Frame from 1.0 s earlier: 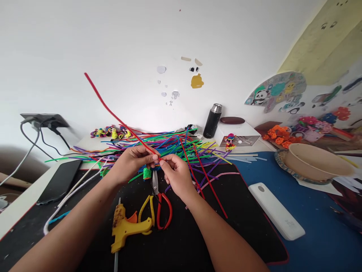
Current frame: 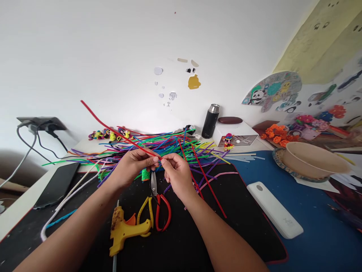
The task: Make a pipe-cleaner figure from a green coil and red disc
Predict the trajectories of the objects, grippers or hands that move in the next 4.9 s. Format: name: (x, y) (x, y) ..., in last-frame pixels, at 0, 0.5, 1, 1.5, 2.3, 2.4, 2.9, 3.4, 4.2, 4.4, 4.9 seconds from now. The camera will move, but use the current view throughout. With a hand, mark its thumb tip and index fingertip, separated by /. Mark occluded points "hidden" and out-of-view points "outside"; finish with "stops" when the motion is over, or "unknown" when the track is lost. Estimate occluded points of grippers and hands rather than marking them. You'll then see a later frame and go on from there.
red pipe cleaner: (117, 133) (132, 135) (154, 115) (130, 130) (120, 138) (118, 141) (130, 143) (102, 131) (120, 137) (115, 141) (131, 139)
left hand: (163, 161)/(157, 161) (159, 159)/(155, 163) (157, 164)/(156, 169) (159, 155)/(153, 159) (161, 160)/(157, 160) (162, 160)/(158, 160) (163, 159)/(156, 163) stops
right hand: (160, 158)/(163, 162) (160, 162)/(163, 165) (156, 171)/(159, 173) (156, 161)/(158, 164) (162, 157)/(164, 160) (162, 157)/(165, 161) (162, 159)/(164, 163) (158, 164)/(163, 169) (160, 158)/(162, 163) (161, 158)/(164, 162) (157, 165)/(161, 170)

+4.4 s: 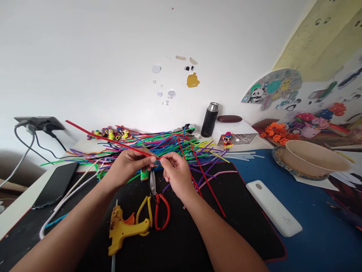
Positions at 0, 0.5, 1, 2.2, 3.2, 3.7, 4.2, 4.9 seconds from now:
red pipe cleaner: (112, 141) (129, 138) (117, 132) (118, 130) (102, 144) (114, 136) (113, 132) (107, 143)
left hand: (161, 162)/(156, 163) (158, 160)/(153, 163) (156, 160)/(153, 161) (158, 163)/(152, 164) (158, 160)/(155, 160) (155, 156)/(151, 157) (154, 155)/(150, 155) (154, 155)/(153, 156)
right hand: (160, 157)/(162, 162) (156, 164)/(159, 169) (154, 162)/(156, 166) (154, 169)/(157, 171) (160, 156)/(162, 161) (155, 161)/(159, 166) (155, 159)/(157, 165) (160, 155)/(162, 160)

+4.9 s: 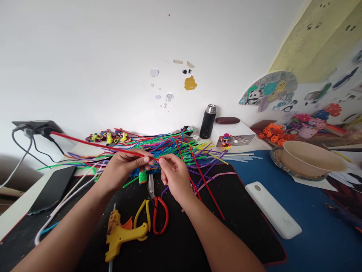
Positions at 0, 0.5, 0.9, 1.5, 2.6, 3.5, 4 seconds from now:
red pipe cleaner: (104, 147) (126, 146) (119, 133) (111, 143) (128, 140) (120, 136) (120, 140)
left hand: (152, 158)/(151, 159) (150, 158)/(151, 159) (150, 160)/(150, 160) (151, 161)/(152, 156) (144, 153)/(148, 157) (140, 152)/(143, 156) (145, 154)/(148, 158)
right hand: (158, 157)/(160, 163) (156, 160)/(159, 167) (149, 169)/(152, 175) (155, 159)/(157, 164) (151, 164)/(155, 171) (149, 163)/(152, 169) (152, 160)/(156, 167)

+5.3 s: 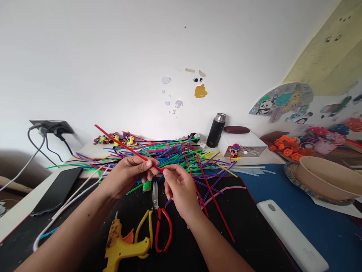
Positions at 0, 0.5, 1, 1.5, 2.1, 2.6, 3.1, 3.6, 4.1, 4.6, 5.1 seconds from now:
red pipe cleaner: (129, 149) (128, 149) (138, 143) (136, 140) (133, 145) (142, 140) (128, 144) (129, 153) (135, 151) (152, 142) (133, 151)
left hand: (155, 163)/(157, 165) (155, 163)/(157, 166) (155, 164)/(152, 175) (154, 163)/(153, 171) (157, 165)/(157, 172) (159, 170)/(154, 178) (156, 164)/(156, 170) (159, 170)/(161, 172) (159, 170)/(155, 176) (159, 173)/(153, 176) (159, 171)/(156, 170)
right hand: (163, 167)/(163, 172) (162, 167)/(162, 173) (155, 177)/(158, 185) (154, 176)/(155, 182) (161, 169)/(164, 175) (154, 180)/(156, 187) (157, 174)/(159, 177) (163, 168)/(164, 174) (159, 175)/(162, 181) (152, 179)/(156, 185) (160, 170)/(162, 174)

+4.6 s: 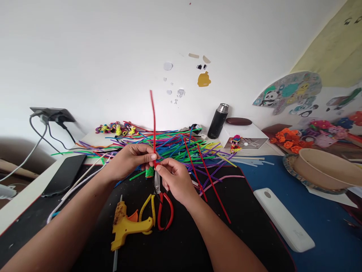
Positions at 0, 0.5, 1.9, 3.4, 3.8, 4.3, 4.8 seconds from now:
red pipe cleaner: (154, 130) (135, 137) (150, 129) (151, 127) (130, 137) (152, 133) (133, 139)
left hand: (161, 159)/(156, 162) (161, 157)/(158, 157) (159, 165)/(155, 166) (161, 160)/(156, 161) (162, 157)/(159, 158) (161, 159)/(156, 161) (160, 157)/(158, 154)
right hand: (155, 165)/(158, 171) (163, 157)/(163, 161) (151, 169)/(157, 174) (155, 163)/(158, 168) (163, 156)/(165, 161) (156, 164)/(159, 169) (160, 159)/(160, 165)

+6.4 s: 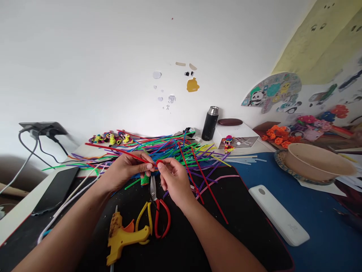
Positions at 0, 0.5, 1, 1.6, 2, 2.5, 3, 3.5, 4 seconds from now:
red pipe cleaner: (123, 152) (130, 139) (127, 143) (124, 153) (126, 144) (138, 140) (133, 140) (128, 141) (131, 143)
right hand: (156, 161)/(159, 167) (151, 170)/(154, 175) (153, 166)/(155, 170) (156, 162)/(158, 168) (153, 167)/(155, 173) (149, 172)/(152, 177) (153, 166)/(155, 171) (153, 164)/(155, 169) (152, 168)/(155, 173)

